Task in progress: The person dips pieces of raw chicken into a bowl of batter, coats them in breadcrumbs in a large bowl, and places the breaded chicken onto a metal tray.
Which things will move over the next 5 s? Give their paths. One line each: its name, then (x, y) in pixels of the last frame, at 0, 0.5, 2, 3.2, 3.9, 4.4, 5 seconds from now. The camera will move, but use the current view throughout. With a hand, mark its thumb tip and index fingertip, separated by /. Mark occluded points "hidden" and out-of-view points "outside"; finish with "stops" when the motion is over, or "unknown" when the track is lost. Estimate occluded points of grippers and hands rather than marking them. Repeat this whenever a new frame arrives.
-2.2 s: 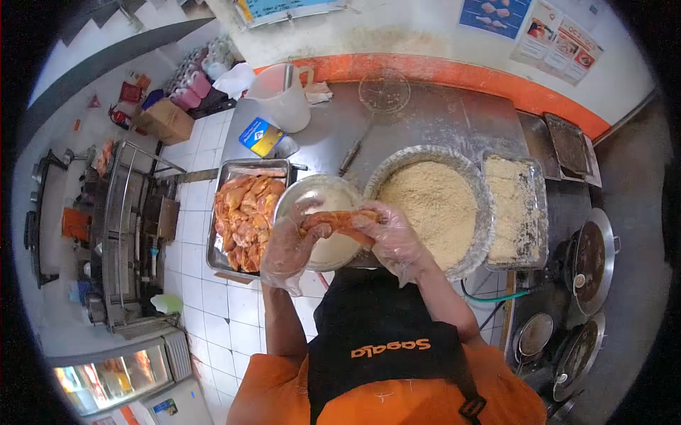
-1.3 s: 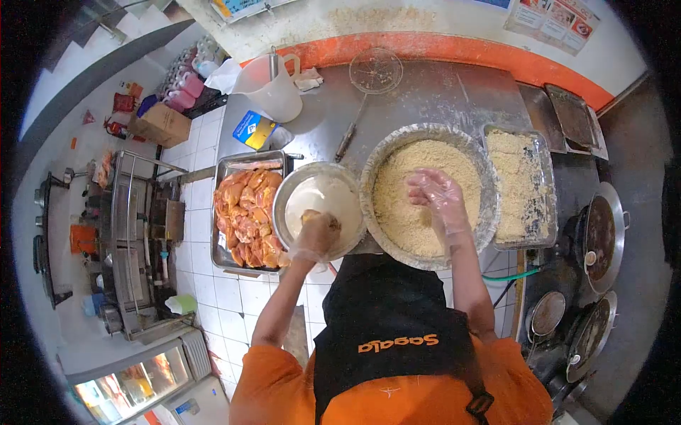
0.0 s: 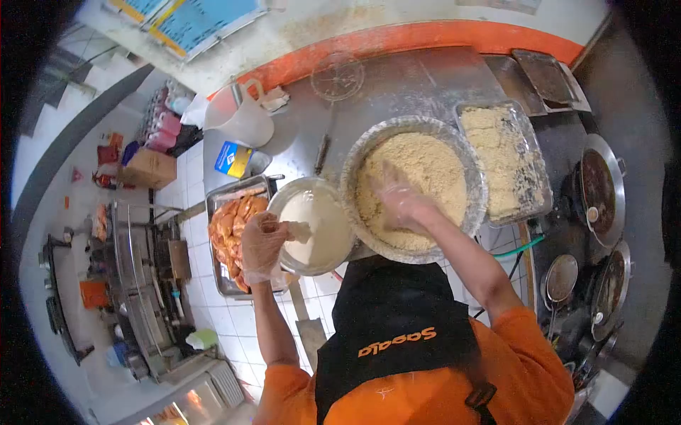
chicken piece: (295, 231) (383, 168) hidden hidden (427, 183) (465, 160) (524, 196)
left hand: (288, 226)/(280, 221) (367, 172)/(357, 160) (372, 201)/(374, 181) (390, 215)/(393, 195) (359, 229)/(369, 198) (304, 255)/(302, 221) (264, 274)/(253, 251)
right hand: (387, 214)/(378, 179) (422, 206)/(427, 209) (405, 183)/(414, 158) (416, 211)/(415, 207) (410, 174)/(421, 175) (480, 145)/(473, 145) (534, 191)/(535, 188)

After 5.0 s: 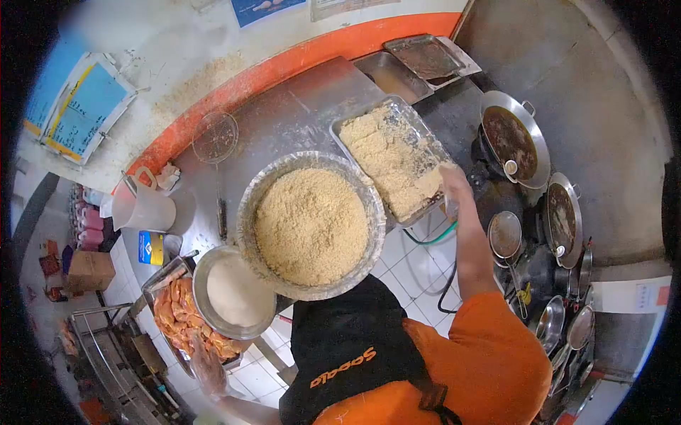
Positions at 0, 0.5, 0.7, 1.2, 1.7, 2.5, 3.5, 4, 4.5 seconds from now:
chicken piece: hidden hidden hidden (202, 356) (178, 363) (251, 288) (219, 313) (214, 312) (208, 319)
left hand: (212, 350)/(194, 332) (188, 363)/(182, 357) (214, 366)/(202, 356) (207, 352)/(201, 353) (182, 363)/(176, 360) (240, 298)/(234, 287) (225, 309)/(204, 300) (213, 309)/(190, 300) (204, 315)/(178, 306)
right hand: (439, 173)/(439, 170) (426, 183)/(429, 162) (424, 164)/(426, 152) (406, 153)/(412, 143) (369, 161)/(368, 148) (242, 258)/(242, 263) (271, 236)/(273, 217) (297, 243)/(290, 233) (306, 251)/(283, 221)

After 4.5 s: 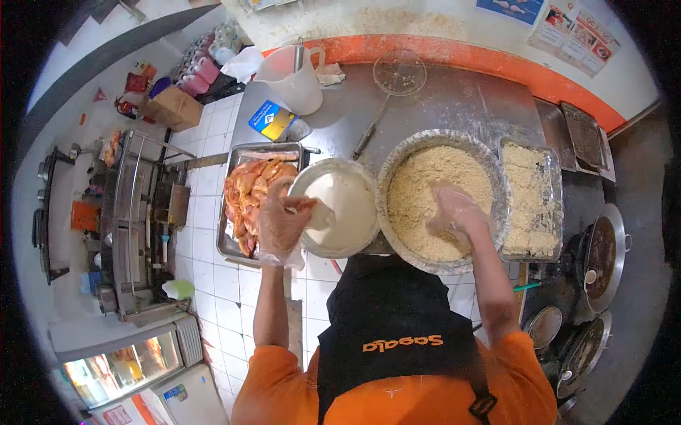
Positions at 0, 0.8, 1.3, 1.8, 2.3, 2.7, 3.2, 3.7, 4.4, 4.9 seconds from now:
chicken piece: (314, 214) (353, 185) (437, 190) hidden hidden hidden hidden hidden hidden hidden
left hand: (309, 208)/(288, 183) (358, 182)/(335, 159) (412, 187)/(401, 172) (407, 190)/(404, 169) (417, 207)/(428, 170) (410, 210)/(424, 168) (429, 207)/(435, 165) (427, 205)/(425, 161) (411, 202)/(402, 171) (406, 207)/(404, 177)
right hand: (433, 219)/(432, 182) (420, 207)/(419, 198) (451, 215)/(461, 208) (450, 207)/(458, 203) (441, 167)/(440, 155) (448, 156)/(448, 150) (470, 164)/(470, 154) (475, 204)/(479, 185) (442, 227)/(452, 213) (448, 203)/(444, 177)

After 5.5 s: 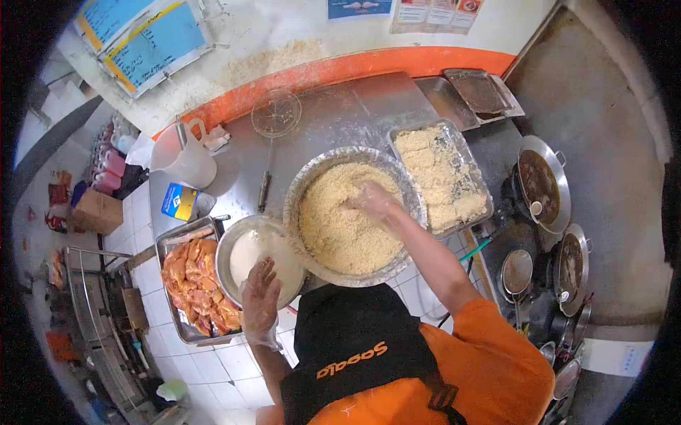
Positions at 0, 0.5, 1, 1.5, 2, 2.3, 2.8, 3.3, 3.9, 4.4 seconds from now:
chicken piece: hidden hidden hidden hidden hidden (349, 216) (392, 180) (460, 191) hidden hidden
chicken piece: hidden hidden hidden hidden hidden hidden hidden hidden (199, 331) (182, 320)
left hand: (279, 281)/(265, 257) (263, 285)/(249, 260) (252, 286)/(240, 263) (257, 285)/(246, 261) (252, 288)/(241, 265) (248, 290)/(237, 270) (244, 296)/(230, 276) (247, 301)/(231, 283) (199, 327)/(201, 328) (181, 318)/(180, 315)
right hand: (344, 206)/(355, 182) (348, 201)/(352, 183) (360, 241)/(370, 224) (345, 239)/(356, 216) (347, 208)/(345, 191) (331, 215)/(349, 198) (404, 169)/(405, 161) (466, 181)/(472, 181) (479, 181)/(482, 177) (449, 171)/(447, 166)

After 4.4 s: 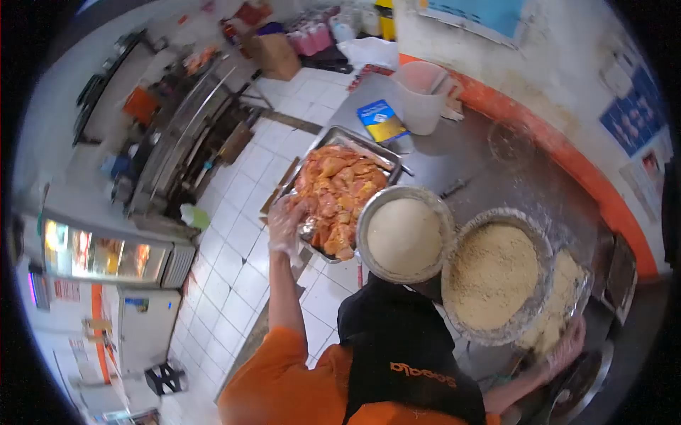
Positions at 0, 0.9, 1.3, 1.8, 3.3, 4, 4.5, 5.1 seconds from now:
chicken piece: (301, 206) (464, 250) (451, 242) (405, 235) (422, 234) (497, 266) hidden hidden
left hand: (303, 204)/(303, 200) (451, 243)/(450, 242) (434, 232)/(435, 221) (404, 248)/(407, 231) (421, 237)/(405, 214) (481, 258)/(477, 246) (409, 233)/(400, 214) (385, 231)/(380, 220)
right hand: (577, 317)/(576, 312) (471, 243)/(466, 241) (454, 244)/(460, 238) (506, 257)/(507, 250) (473, 268)/(484, 242) (494, 287)/(507, 284) (482, 280)/(491, 276) (500, 271)/(513, 266)

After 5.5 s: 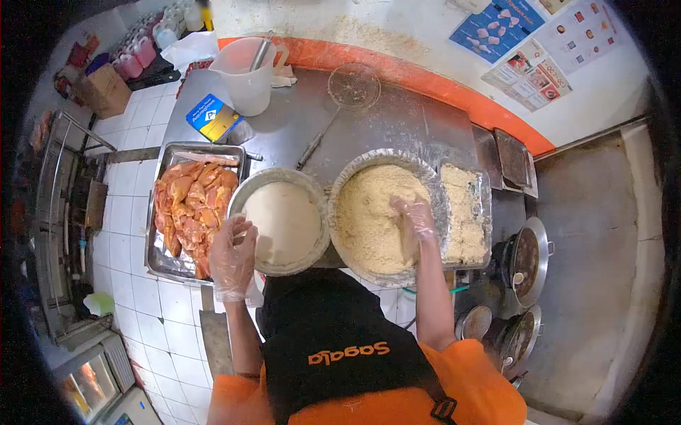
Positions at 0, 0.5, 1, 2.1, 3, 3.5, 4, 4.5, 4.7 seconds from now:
chicken piece: hidden hidden hidden (421, 194) (472, 214) hidden hidden hidden hidden
chicken piece: hidden hidden hidden hidden hidden (197, 257) (179, 261) (271, 246) (304, 228)
left hand: (252, 230)/(242, 220) (260, 229)/(251, 219) (254, 231)/(245, 222) (245, 245)/(236, 236) (230, 264)/(221, 258) (208, 269)/(198, 256) (172, 253)/(171, 249) (254, 233)/(249, 213) (294, 242)/(288, 224)
right hand: (395, 199)/(405, 193) (374, 241)/(394, 229) (374, 228)/(385, 220) (440, 193)/(439, 190) (475, 225)/(482, 214) (496, 218)/(496, 214) (480, 203)/(478, 197) (273, 241)/(267, 233) (309, 227)/(308, 206)

